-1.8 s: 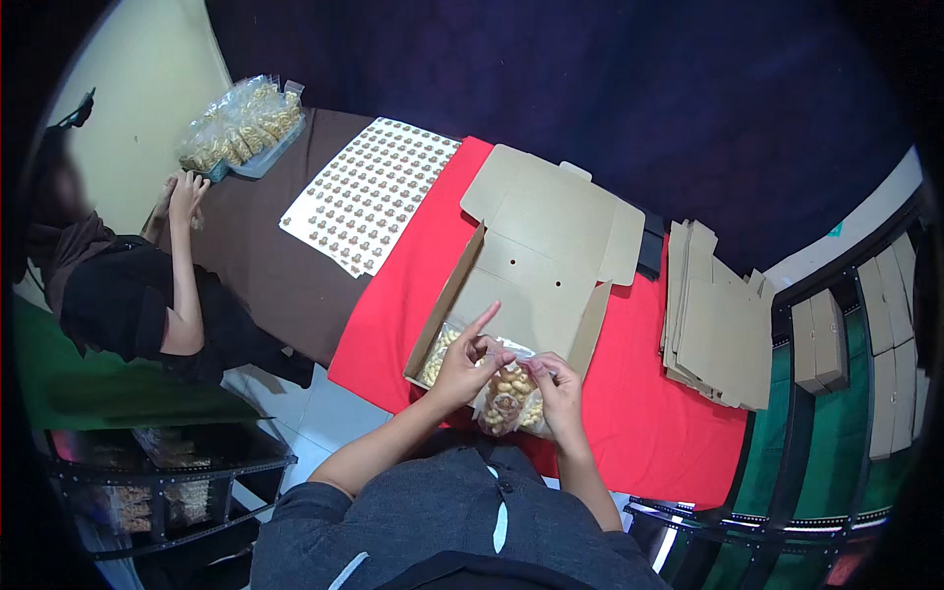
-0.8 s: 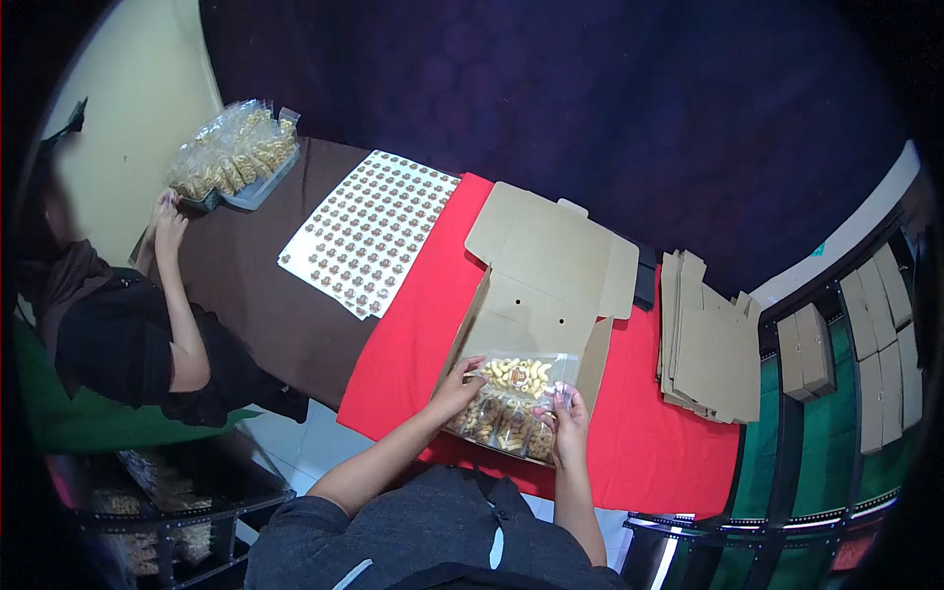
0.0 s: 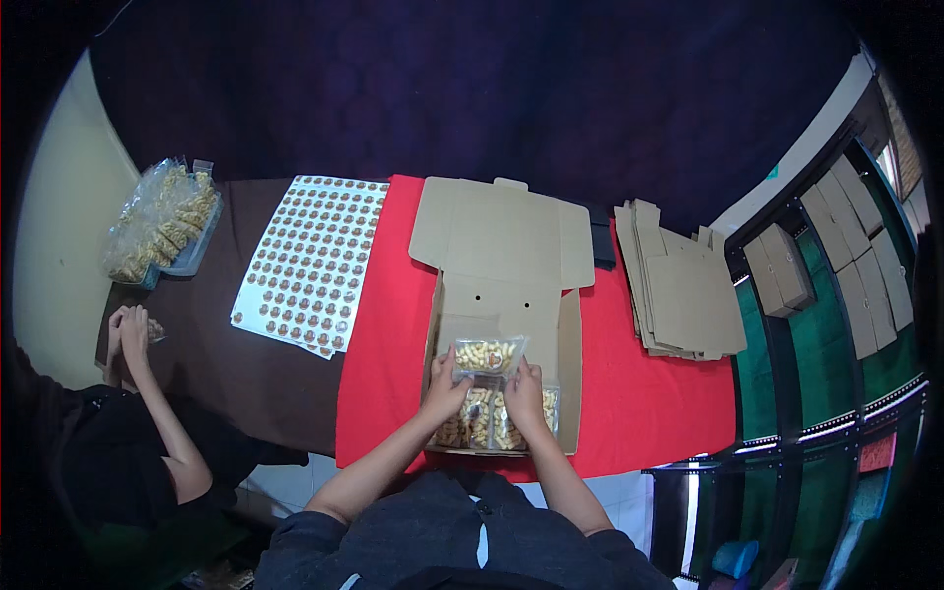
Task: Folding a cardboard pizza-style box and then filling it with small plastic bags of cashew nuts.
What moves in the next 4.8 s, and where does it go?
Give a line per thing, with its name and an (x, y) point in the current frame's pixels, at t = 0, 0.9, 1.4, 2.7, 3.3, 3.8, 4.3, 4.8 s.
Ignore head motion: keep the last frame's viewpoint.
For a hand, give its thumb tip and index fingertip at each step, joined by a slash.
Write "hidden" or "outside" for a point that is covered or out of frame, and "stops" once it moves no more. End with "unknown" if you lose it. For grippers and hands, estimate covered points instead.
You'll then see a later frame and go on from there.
small clear bag of cashews: (153, 330) (153, 330) (153, 330) (153, 330) (357, 415) (378, 416) (506, 468) (568, 438)
left hand: (470, 379)/(452, 346) (462, 356)/(442, 332) (463, 372)/(447, 343) (419, 376)/(419, 351) (370, 429)/(347, 395) (395, 424)/(370, 394) (471, 428)/(458, 401) (501, 405)/(484, 378)
right hand: (513, 378)/(523, 355) (502, 363)/(505, 347) (498, 362)/(503, 349) (470, 375)/(467, 359) (375, 423)/(369, 416) (391, 396)/(397, 371) (496, 415)/(480, 393) (530, 398)/(518, 374)

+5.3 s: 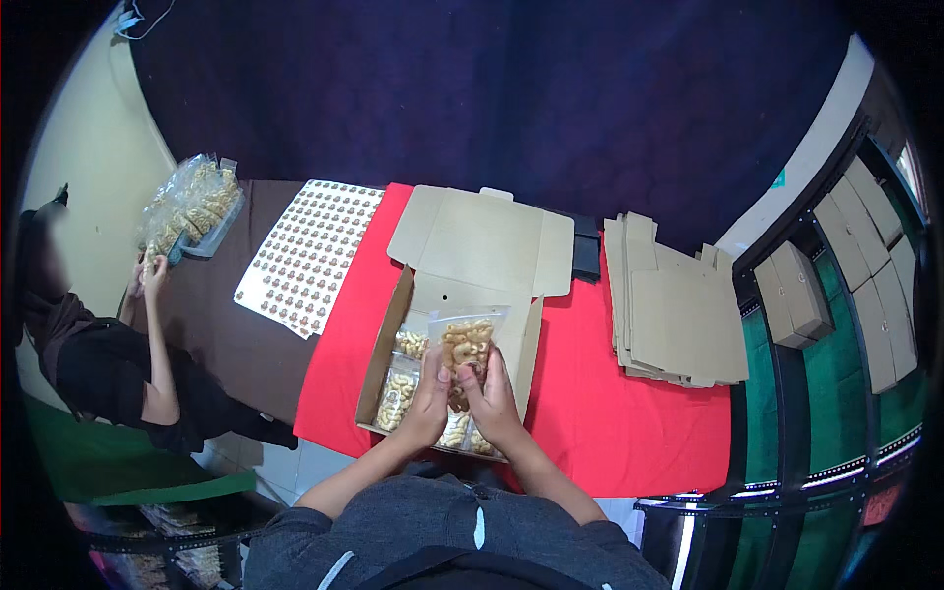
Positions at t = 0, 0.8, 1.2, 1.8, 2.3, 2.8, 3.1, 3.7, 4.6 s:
small clear bag of cashews: (466, 354) (445, 377) (431, 380) (435, 385) (442, 395) (442, 395) (444, 394) (451, 397) (452, 398)
left hand: (448, 371)/(450, 345) (402, 373)/(429, 353) (396, 388)/(406, 357) (408, 398)/(415, 367) (421, 407)/(424, 378) (419, 404)/(423, 375) (424, 406)/(424, 378) (431, 413)/(432, 384) (412, 406)/(438, 384)
right hand: (461, 368)/(477, 339) (453, 390)/(455, 359) (441, 402)/(442, 368) (445, 410)/(440, 384) (443, 418)/(444, 392) (449, 418)/(452, 391) (445, 422)/(452, 392) (447, 423)/(454, 391) (433, 421)/(450, 379)

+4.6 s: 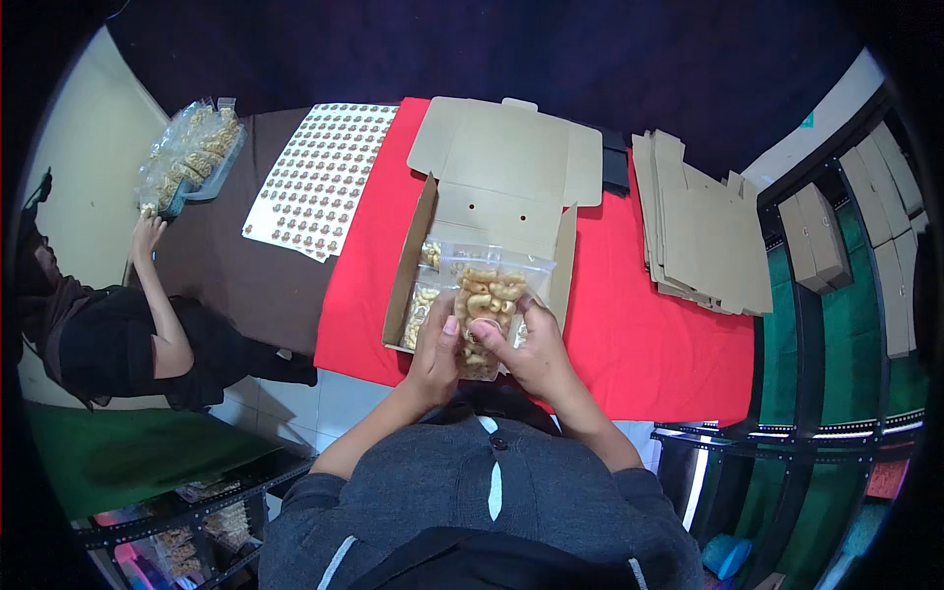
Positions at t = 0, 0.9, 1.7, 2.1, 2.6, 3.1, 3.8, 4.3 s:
small clear bag of cashews: (488, 310) (478, 308) (495, 317) (476, 331) (471, 326) (496, 318) (484, 316) (479, 314)
left hand: (451, 316)/(477, 292) (448, 306)/(470, 289) (483, 334)/(480, 294) (470, 316)/(429, 255) (455, 302)/(421, 241) (484, 343)/(456, 269) (497, 331)/(462, 266) (469, 319)/(450, 267)
right hand: (476, 332)/(490, 285) (474, 335)/(484, 285) (516, 294)/(517, 288) (488, 315)/(488, 312) (498, 313)/(485, 306) (512, 313)/(509, 282) (500, 319)/(512, 300) (493, 321)/(501, 319)

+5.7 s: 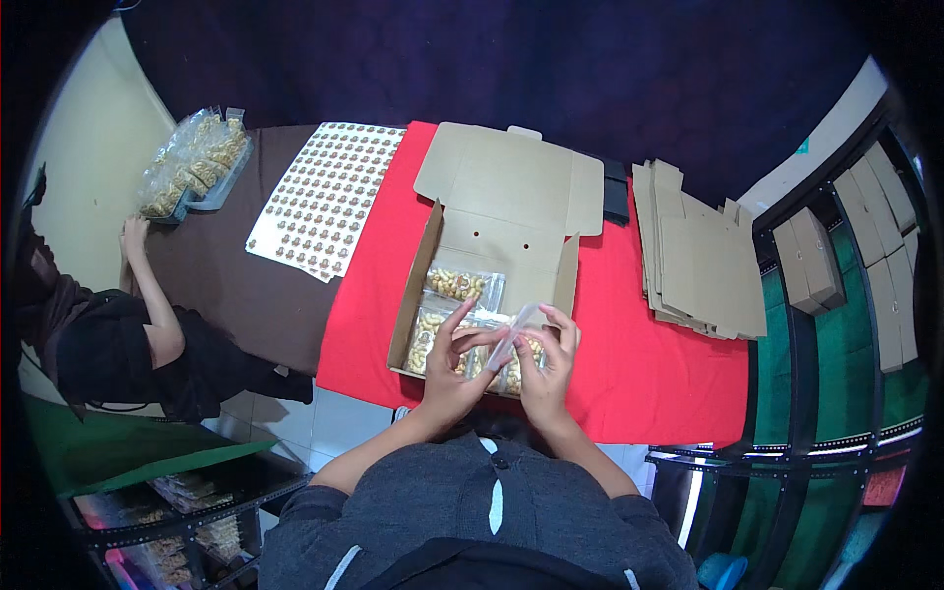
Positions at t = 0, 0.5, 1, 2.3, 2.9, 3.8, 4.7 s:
small clear bag of cashews: (506, 347) (507, 357) (514, 342) (504, 363) (491, 338) (500, 302) (506, 293)
left hand: (507, 362)/(465, 300) (485, 341)/(456, 288) (475, 327)/(447, 275) (478, 333)/(471, 287) (475, 362)/(491, 312) (459, 319)/(460, 294) (469, 313)/(469, 278)
right hand: (514, 341)/(522, 329) (520, 330)/(516, 330) (545, 319)/(525, 320) (536, 328)/(520, 337) (543, 318)/(547, 308) (531, 306)/(548, 281) (532, 310)/(537, 303)

